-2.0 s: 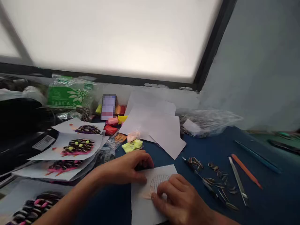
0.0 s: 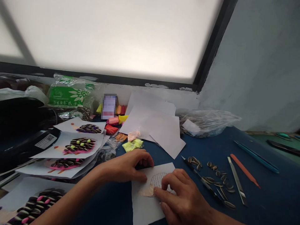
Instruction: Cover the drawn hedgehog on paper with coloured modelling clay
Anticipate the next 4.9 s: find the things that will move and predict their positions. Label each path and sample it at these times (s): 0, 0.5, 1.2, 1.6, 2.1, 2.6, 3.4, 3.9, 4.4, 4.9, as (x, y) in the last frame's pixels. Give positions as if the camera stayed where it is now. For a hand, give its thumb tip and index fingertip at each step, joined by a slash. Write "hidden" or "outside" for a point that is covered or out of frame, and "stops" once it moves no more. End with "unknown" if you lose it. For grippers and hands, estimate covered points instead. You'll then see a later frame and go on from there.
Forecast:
white paper with hedgehog drawing: (155, 192) (155, 192) (155, 192) (155, 194) (161, 192) (161, 186) (159, 188) stops
left hand: (145, 179)/(153, 169) (145, 179)/(153, 169) (145, 180)/(153, 169) (145, 179)/(153, 168) (148, 171)/(145, 169) (151, 166)/(148, 164) (145, 172)/(148, 168) stops
right hand: (165, 198)/(155, 194) (162, 197)/(154, 189) (155, 207)/(150, 185) (158, 207)/(150, 184) (167, 215)/(162, 215) (165, 217)/(163, 216) (161, 199)/(156, 190) (157, 203)/(154, 191) (158, 202)/(154, 193) (154, 204)/(152, 191)

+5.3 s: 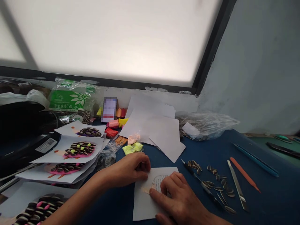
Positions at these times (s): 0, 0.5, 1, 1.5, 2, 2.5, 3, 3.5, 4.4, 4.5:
left hand: (144, 176)/(148, 173) (142, 181)/(149, 173) (142, 182)/(148, 174) (143, 196)/(149, 173) (140, 206)/(149, 173) (138, 206)/(149, 174) (137, 207)/(149, 174) (137, 206)/(149, 173) (135, 209)/(149, 173) (134, 208)/(149, 174)
right hand: (155, 210)/(152, 191) (157, 210)/(152, 189) (158, 216)/(153, 200) outside/(148, 192) (156, 208)/(149, 187) (145, 205)/(142, 189) (150, 205)/(146, 193) (149, 209)/(145, 193) (166, 189)/(154, 176) (165, 198)/(154, 186)

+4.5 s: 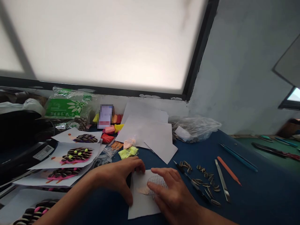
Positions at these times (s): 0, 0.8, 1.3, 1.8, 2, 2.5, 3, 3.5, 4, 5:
peach clay in clear wrapper: (129, 143) (129, 143) (129, 143) (129, 143) (129, 143) (129, 143) (131, 144) (131, 141) (141, 142) (140, 146)
left hand: (129, 206)/(143, 175) (132, 204)/(143, 174) (133, 203)/(143, 175) (143, 159)/(144, 162) (146, 147)/(146, 149) (165, 159)/(157, 178) (130, 152)/(133, 146) (134, 140)/(133, 140) (145, 140)/(138, 145) (146, 141)/(141, 138)
right hand: (157, 194)/(147, 185) (149, 213)/(144, 194) (149, 212)/(145, 184) (156, 199)/(149, 176) (161, 188)/(153, 174) (153, 170)/(159, 177) (145, 135)/(146, 142) (146, 145)/(148, 149) (148, 138)/(150, 142) (148, 140)/(150, 141)

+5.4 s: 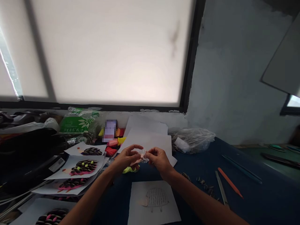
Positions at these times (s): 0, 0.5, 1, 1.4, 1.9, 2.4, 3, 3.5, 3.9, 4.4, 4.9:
peach clay in clear wrapper: (139, 158) (138, 159) (136, 161) (137, 161) (136, 160) (136, 162) (135, 165) (135, 163) (139, 158) (124, 167) (124, 167)
neon yellow clay in clear wrapper: (130, 169) (130, 169) (130, 169) (130, 169) (130, 169) (130, 169) (130, 169) (130, 169) (130, 169) (132, 168) (132, 155)
left hand: (145, 153)/(143, 149) (145, 153)/(143, 152) (145, 152)/(139, 155) (146, 151)/(143, 156) (145, 150)/(142, 156) (144, 152)/(142, 155) (146, 153)/(143, 157) (145, 151)/(142, 157) (147, 148)/(142, 154) (131, 168)/(132, 162) (138, 153)/(136, 152)
right hand: (145, 153)/(148, 154) (145, 153)/(149, 156) (144, 158)/(146, 160) (146, 155)/(148, 157) (144, 157)/(140, 159) (142, 156)/(139, 158) (143, 154)/(140, 158) (142, 156)/(143, 159) (143, 156)/(144, 160) (147, 150)/(148, 148) unknown

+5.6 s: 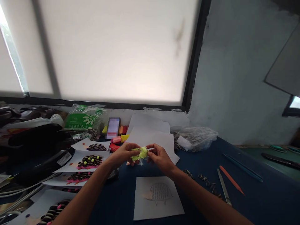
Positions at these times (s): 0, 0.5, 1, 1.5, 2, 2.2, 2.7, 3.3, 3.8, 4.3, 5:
left hand: (144, 152)/(143, 151) (144, 155)/(142, 151) (145, 157)/(142, 153) (146, 153)/(143, 153) (147, 155)/(142, 154) (148, 155)/(143, 155) (146, 156)/(143, 153) (149, 150)/(144, 156) (149, 150)/(146, 152) (152, 151)/(145, 154) (146, 146)/(143, 149)
right hand: (146, 151)/(144, 149) (145, 156)/(144, 149) (146, 153)/(147, 153) (146, 156)/(144, 151) (146, 159)/(147, 153) (146, 160)/(148, 154) (145, 162)/(148, 155) (146, 160)/(150, 154) (147, 158)/(147, 154) (144, 158)/(146, 156) (148, 152)/(149, 149)

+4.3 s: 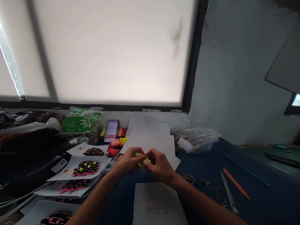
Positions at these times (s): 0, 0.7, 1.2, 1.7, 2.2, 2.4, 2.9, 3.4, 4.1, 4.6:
small piece of neon yellow clay: hidden (149, 152) (154, 153) (156, 155) (156, 156) (155, 156) (155, 156) (152, 160) stops
left hand: (152, 155)/(145, 158) (145, 150)/(142, 153) (145, 149)/(142, 151) (145, 155)/(143, 153) (143, 162)/(144, 147) (141, 164)/(145, 150) (145, 156)/(143, 151) (145, 156)/(143, 151) (143, 159)/(144, 150) (143, 159)/(140, 151)
right hand: (144, 163)/(145, 160) (147, 156)/(148, 153) (154, 149)/(151, 152) (149, 156)/(145, 155) (148, 156)/(145, 157) (148, 157)/(145, 158) (146, 158)/(145, 159) (143, 164)/(142, 164) (144, 163)/(141, 163) (144, 161)/(140, 162)

